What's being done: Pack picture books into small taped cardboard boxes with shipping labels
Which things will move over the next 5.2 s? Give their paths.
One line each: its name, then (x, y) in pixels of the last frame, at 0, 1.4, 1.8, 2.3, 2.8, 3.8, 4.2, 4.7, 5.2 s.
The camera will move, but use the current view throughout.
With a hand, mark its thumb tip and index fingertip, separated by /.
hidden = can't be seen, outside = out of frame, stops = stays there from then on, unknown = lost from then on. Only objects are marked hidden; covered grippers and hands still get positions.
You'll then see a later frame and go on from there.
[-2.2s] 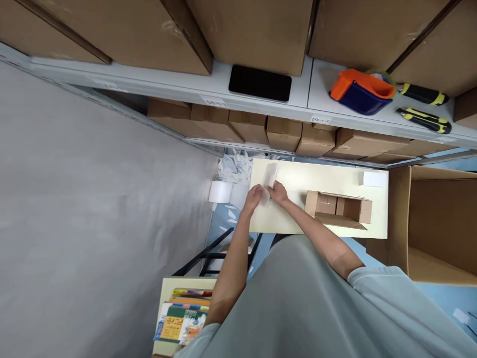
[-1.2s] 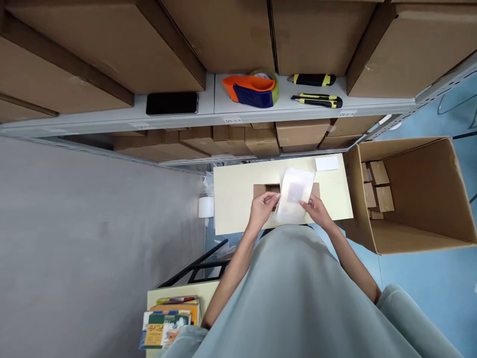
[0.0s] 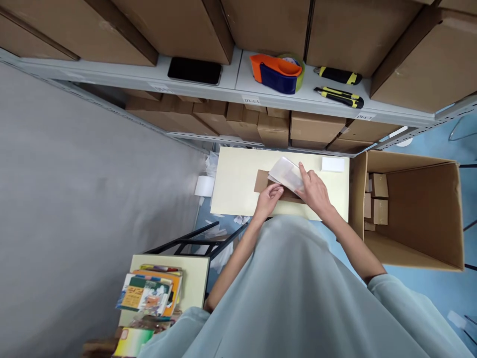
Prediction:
small white wrapped picture book: (287, 175) (289, 186) (289, 186) (289, 186) (289, 186) (289, 186) (289, 186) hidden hidden
small brown cardboard box: (282, 188) (285, 187) (286, 188) (293, 185) (293, 188) (288, 185) (288, 185) (289, 186) (280, 181)
left hand: (283, 188)/(280, 186) (263, 192)/(260, 178) (269, 195)/(265, 179) (283, 205)/(285, 187) (285, 201)/(274, 170) (274, 190)/(267, 168) (270, 186)/(270, 171) (271, 184)/(272, 181) (260, 179)/(261, 177)
right hand: (297, 188)/(299, 163) (304, 192)/(306, 178) (312, 186)/(312, 177) (315, 169)/(315, 167) (320, 190)/(319, 187) (309, 197)/(313, 182) (309, 192)/(311, 178) (307, 192)/(306, 185) (300, 184)/(305, 175)

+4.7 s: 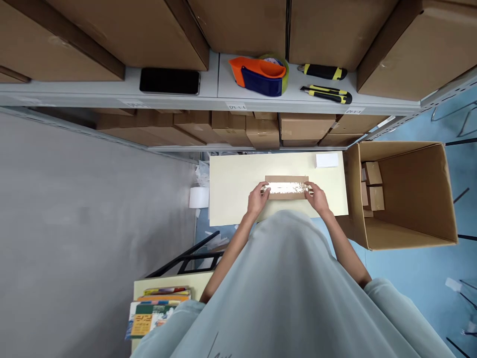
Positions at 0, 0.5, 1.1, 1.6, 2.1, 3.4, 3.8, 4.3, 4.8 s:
small brown cardboard box: (287, 188) (278, 184) (269, 187) stops
orange and blue tape dispenser: (260, 76) (260, 76) (260, 76) (260, 76) (260, 76) (256, 78) (257, 120) (274, 192) (268, 202)
left hand: (269, 189)/(270, 185) (258, 185)/(258, 183) (250, 189)/(251, 188) (250, 190)/(251, 189) (250, 191)/(250, 191) (244, 99)/(250, 97) (235, 141)/(238, 136) (247, 192)/(251, 186) (240, 200)/(245, 192)
right hand: (306, 191)/(304, 184) (298, 185)/(302, 175) (289, 178)/(291, 180) (280, 187)/(279, 188) (273, 188)/(271, 187) (258, 92)/(260, 82) (256, 135)/(263, 129) (272, 203)/(279, 197) (267, 215)/(278, 209)

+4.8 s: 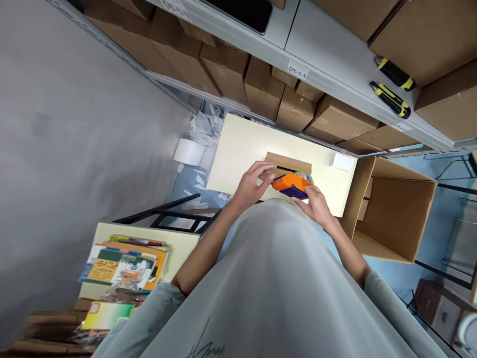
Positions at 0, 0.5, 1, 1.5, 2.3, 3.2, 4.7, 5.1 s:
orange and blue tape dispenser: (293, 186) (290, 187) (284, 190) (282, 188) (279, 168) (285, 169) (289, 174) (291, 173)
left hand: (275, 176)/(278, 169) (268, 178)/(270, 178) (266, 181)/(268, 184) (262, 174)/(263, 177) (258, 164)/(258, 166) (263, 163)/(260, 166) (277, 188)/(275, 156) (281, 182)/(276, 154)
right hand: (290, 198)/(297, 196) (289, 201)/(296, 197) (284, 206)/(291, 200) (281, 199)/(290, 198) (275, 178)/(291, 179) (281, 179)/(295, 178) (283, 184)/(294, 181) (284, 183)/(291, 180)

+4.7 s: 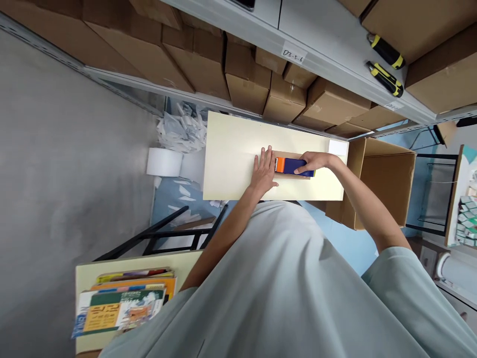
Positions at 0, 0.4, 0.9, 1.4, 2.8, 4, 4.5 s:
small brown cardboard box: (287, 165) (287, 165) (285, 165) (284, 165) (283, 165) (306, 165) (295, 164)
orange and blue tape dispenser: (295, 167) (297, 166) (308, 166) (336, 166) (331, 173) (331, 36) (328, 36)
left hand: (282, 184)/(275, 151) (285, 176)/(275, 149) (285, 175)/(272, 149) (287, 173)/(271, 150) (288, 177)/(271, 150) (325, 79)/(336, 45) (269, 154)/(255, 141)
right hand: (293, 178)/(301, 173) (293, 177)/(297, 173) (306, 177)/(308, 174) (338, 174)/(339, 173) (321, 184)/(319, 179) (339, 48)/(335, 47) (337, 136)/(336, 121)

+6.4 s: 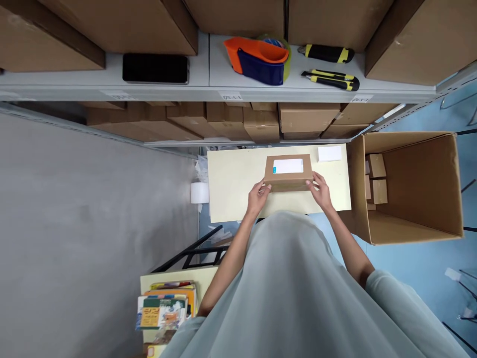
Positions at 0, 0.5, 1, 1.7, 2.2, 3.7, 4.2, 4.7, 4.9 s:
small brown cardboard box: (288, 172) (289, 182) stops
white shipping label: hidden hidden (327, 152) (327, 152) (325, 150) (307, 158) (309, 159) (302, 171) (295, 179)
left hand: (269, 184)/(268, 178) (270, 193)/(270, 191) (300, 173)/(301, 167) (324, 161)/(326, 158) (330, 153)/(327, 155) (299, 156)/(299, 160) (300, 159)/(301, 162) (298, 165)/(291, 172) (293, 177)/(286, 181)
right hand: (308, 181)/(309, 172) (309, 193)/(308, 187) (329, 169)/(327, 167) (337, 157)/(335, 158) (336, 156)/(332, 158) (317, 156)/(314, 150) (318, 157)/(314, 149) (318, 157)/(318, 150) (314, 158)/(315, 153)

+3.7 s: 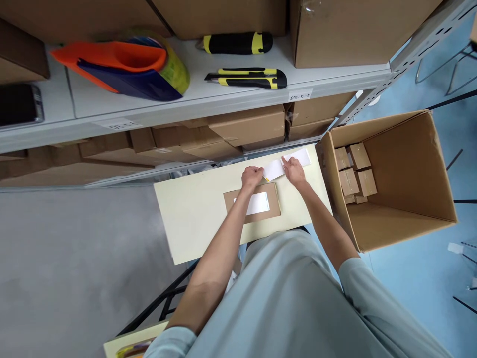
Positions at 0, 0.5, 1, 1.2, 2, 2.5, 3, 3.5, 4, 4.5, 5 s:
white shipping label: (273, 170) (275, 171) (259, 195) (247, 210) (244, 215) (236, 222) (236, 225) (236, 224) (227, 233) (229, 230) (227, 228)
left hand: (262, 171)/(262, 176) (262, 174)/(264, 179) (246, 193)/(244, 200) (237, 214)/(235, 215) (209, 240)/(221, 230) (200, 254)/(211, 242) (201, 256)/(210, 246) (203, 256)/(210, 249) (215, 253)/(222, 248) (217, 251)/(223, 248) (206, 245)/(211, 243)
right hand: (286, 165)/(282, 157) (287, 166)/(282, 157) (286, 167)/(286, 158) (276, 172)/(280, 164) (251, 224)/(266, 223) (242, 233)/(259, 230) (242, 236)/(261, 234) (242, 234)/(258, 230) (209, 259)/(223, 251) (222, 246)/(225, 249) (238, 232)/(239, 231)

